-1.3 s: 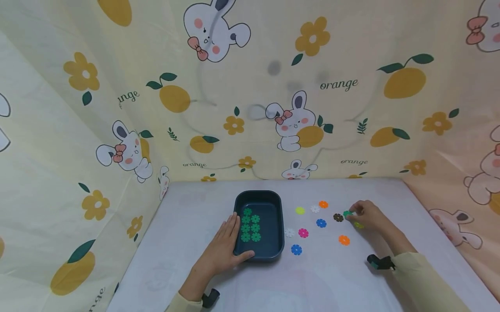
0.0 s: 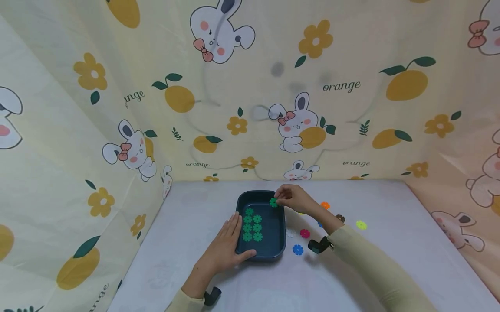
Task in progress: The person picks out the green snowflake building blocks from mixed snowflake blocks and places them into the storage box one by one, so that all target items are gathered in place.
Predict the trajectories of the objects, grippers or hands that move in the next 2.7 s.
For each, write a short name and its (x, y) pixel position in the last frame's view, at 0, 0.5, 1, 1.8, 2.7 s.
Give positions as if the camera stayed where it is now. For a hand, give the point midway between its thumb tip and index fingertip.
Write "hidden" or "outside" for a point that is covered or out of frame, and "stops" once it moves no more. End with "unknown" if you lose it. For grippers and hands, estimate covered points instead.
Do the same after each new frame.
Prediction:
green snowflake block: (273, 203) (259, 207) (257, 209) stops
right hand: (281, 200) (266, 203) stops

